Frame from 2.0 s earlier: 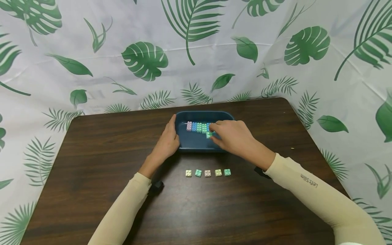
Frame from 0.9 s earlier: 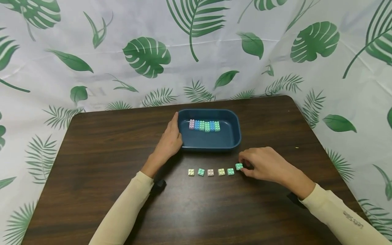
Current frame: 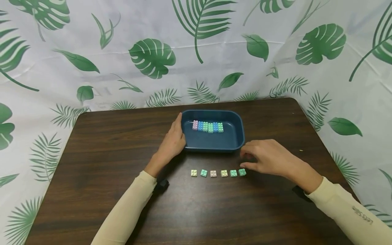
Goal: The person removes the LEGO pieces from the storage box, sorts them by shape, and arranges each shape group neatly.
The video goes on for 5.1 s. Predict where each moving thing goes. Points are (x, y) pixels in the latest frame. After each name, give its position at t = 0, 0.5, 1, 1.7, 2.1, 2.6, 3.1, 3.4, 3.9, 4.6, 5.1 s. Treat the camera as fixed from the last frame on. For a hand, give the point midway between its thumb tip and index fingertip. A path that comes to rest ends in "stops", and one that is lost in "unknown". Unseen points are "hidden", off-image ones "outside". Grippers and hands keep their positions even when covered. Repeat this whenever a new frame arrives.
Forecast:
long green LEGO brick: (220, 127) (220, 127) (220, 127) (220, 127) (221, 128) (213, 132) (200, 171) (194, 185) (191, 191) stops
right hand: (244, 162) (229, 139) (221, 129) (219, 128) (219, 129) (211, 135) (198, 170) (194, 185) (191, 192) (192, 192) (201, 156)

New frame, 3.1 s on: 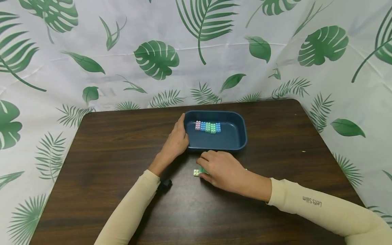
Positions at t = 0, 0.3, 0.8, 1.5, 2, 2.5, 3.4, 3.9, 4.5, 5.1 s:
long green LEGO brick: (203, 170) (197, 184) (194, 190) stops
long blue LEGO brick: (218, 127) (218, 127) (218, 127) (218, 127) (218, 127) (218, 127) (218, 128) (218, 127) (212, 135) (210, 168)
right hand: (201, 170) (197, 184) (193, 191) (194, 191) (204, 156) (217, 131) (218, 128) (219, 127) (212, 134) (210, 169)

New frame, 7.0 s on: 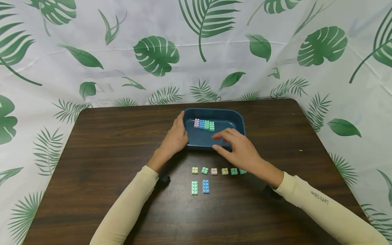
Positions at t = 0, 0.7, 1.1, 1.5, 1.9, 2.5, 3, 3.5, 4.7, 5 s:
long green LEGO brick: (212, 126) (212, 126) (212, 126) (212, 125) (212, 126) (209, 135) (211, 161) (214, 178) (215, 184) (215, 185)
right hand: (214, 144) (217, 122) (214, 123) (212, 126) (213, 126) (211, 136) (213, 163) (216, 180) (217, 186) (216, 176)

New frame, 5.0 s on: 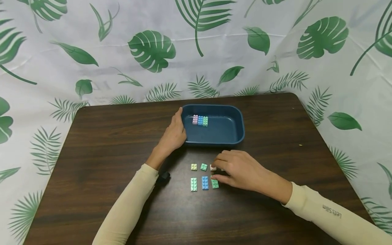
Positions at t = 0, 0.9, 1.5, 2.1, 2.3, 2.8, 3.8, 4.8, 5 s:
long green LEGO brick: (205, 121) (205, 121) (205, 121) (205, 121) (205, 121) (207, 121) (218, 134) (227, 178) (227, 180)
right hand: (214, 173) (208, 125) (207, 124) (208, 124) (208, 124) (210, 123) (221, 136) (230, 178) (230, 181)

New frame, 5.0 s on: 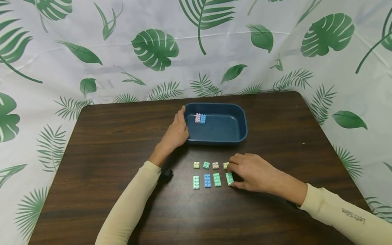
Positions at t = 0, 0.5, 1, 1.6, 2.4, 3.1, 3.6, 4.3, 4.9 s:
long blue LEGO brick: (203, 119) (203, 119) (203, 119) (203, 119) (203, 119) (202, 119) (203, 120) (207, 122) (216, 133)
right hand: (232, 179) (232, 180) (231, 177) (220, 139) (209, 116) (205, 118) (206, 120) (209, 122) (221, 134)

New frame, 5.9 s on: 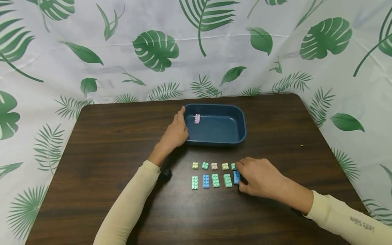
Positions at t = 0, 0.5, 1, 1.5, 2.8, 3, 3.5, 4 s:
right hand: (242, 177) (242, 179) (242, 178) (240, 179) (206, 131) (201, 126) (192, 115) (194, 114)

